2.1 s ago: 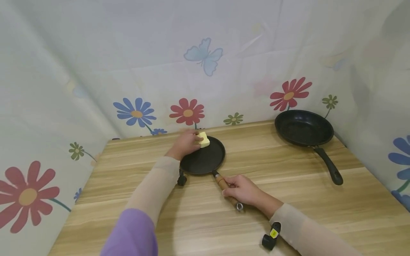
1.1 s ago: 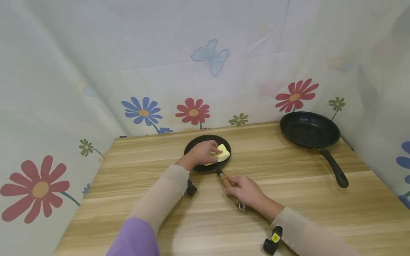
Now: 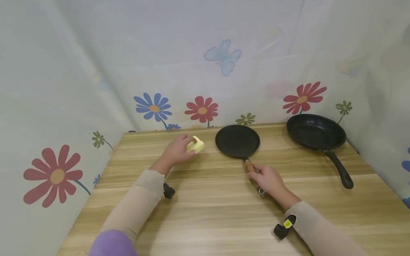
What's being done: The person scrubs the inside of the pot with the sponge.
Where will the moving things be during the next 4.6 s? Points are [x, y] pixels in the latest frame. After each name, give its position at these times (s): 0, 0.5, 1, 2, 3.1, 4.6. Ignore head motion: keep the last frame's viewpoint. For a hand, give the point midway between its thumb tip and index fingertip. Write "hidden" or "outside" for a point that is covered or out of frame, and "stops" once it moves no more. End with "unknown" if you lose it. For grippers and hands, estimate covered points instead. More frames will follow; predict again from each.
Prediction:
yellow sponge: [195, 145] [187, 147] [186, 148] [182, 150] [181, 151] [188, 136]
flat black pan with wooden handle: [238, 142] [258, 139] stops
deep black frying pan with black handle: [316, 132] [316, 132] [316, 132] [316, 133] [309, 125] [217, 142]
left hand: [192, 147] [184, 149] [183, 149] [178, 151] [178, 152] [184, 138]
right hand: [245, 167] [261, 165] [265, 161] [323, 156] [313, 153] [233, 168]

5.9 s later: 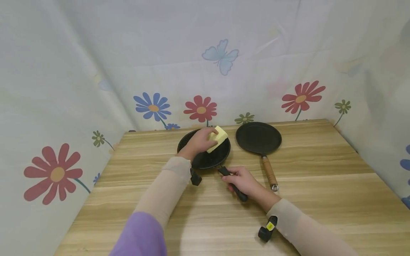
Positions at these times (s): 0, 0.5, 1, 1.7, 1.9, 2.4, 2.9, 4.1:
yellow sponge: [217, 138] [222, 141] [223, 144] [222, 149] [223, 151] [222, 155] [217, 159] [197, 166]
left hand: [213, 137] [218, 142] [219, 149] [214, 153] [214, 155] [214, 162] [210, 164] [194, 166]

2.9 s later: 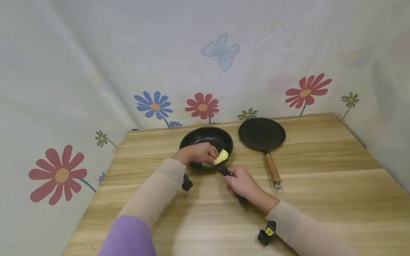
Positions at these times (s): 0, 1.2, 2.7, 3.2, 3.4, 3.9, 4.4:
yellow sponge: [220, 157] [199, 165] [189, 155] [190, 150] [191, 147] [195, 141] [201, 137]
left hand: [212, 162] [196, 165] [181, 154] [183, 148] [184, 146] [188, 138] [193, 135]

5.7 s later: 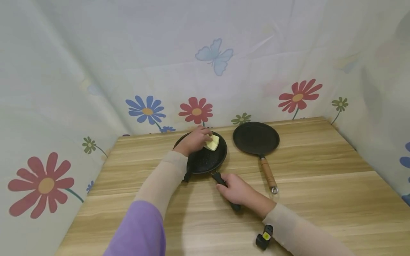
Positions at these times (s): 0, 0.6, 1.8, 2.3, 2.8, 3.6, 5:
yellow sponge: [212, 142] [213, 144] [215, 150] [214, 154] [214, 155] [210, 161] [204, 164]
left hand: [206, 141] [207, 143] [208, 149] [208, 155] [208, 158] [202, 166] [199, 168]

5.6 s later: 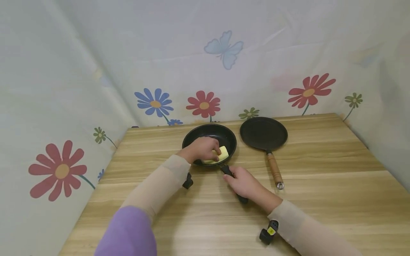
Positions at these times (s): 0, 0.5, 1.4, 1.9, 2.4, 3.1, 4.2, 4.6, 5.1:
yellow sponge: [219, 154] [222, 150] [221, 142] [213, 139] [205, 140] [200, 144] [194, 150] [194, 151] [199, 156]
deep black frying pan with black handle: [209, 144] [210, 144] [210, 145] [208, 146] [206, 147] [203, 148] stops
left hand: [216, 156] [219, 152] [216, 143] [208, 139] [200, 143] [193, 146] [184, 156] [186, 157] [192, 162]

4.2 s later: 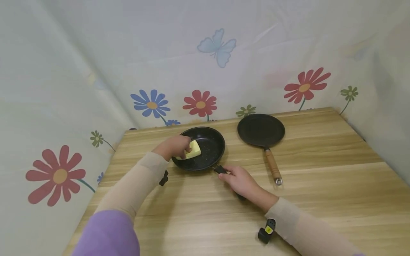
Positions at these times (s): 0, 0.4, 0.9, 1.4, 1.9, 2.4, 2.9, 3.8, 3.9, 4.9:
yellow sponge: [192, 149] [192, 151] [197, 155] [206, 159] [204, 157] [200, 145] [210, 155] [203, 144] [205, 145] [209, 141]
left hand: [182, 156] [185, 157] [190, 162] [195, 165] [197, 158] [194, 148] [203, 159] [197, 146] [199, 148] [204, 143]

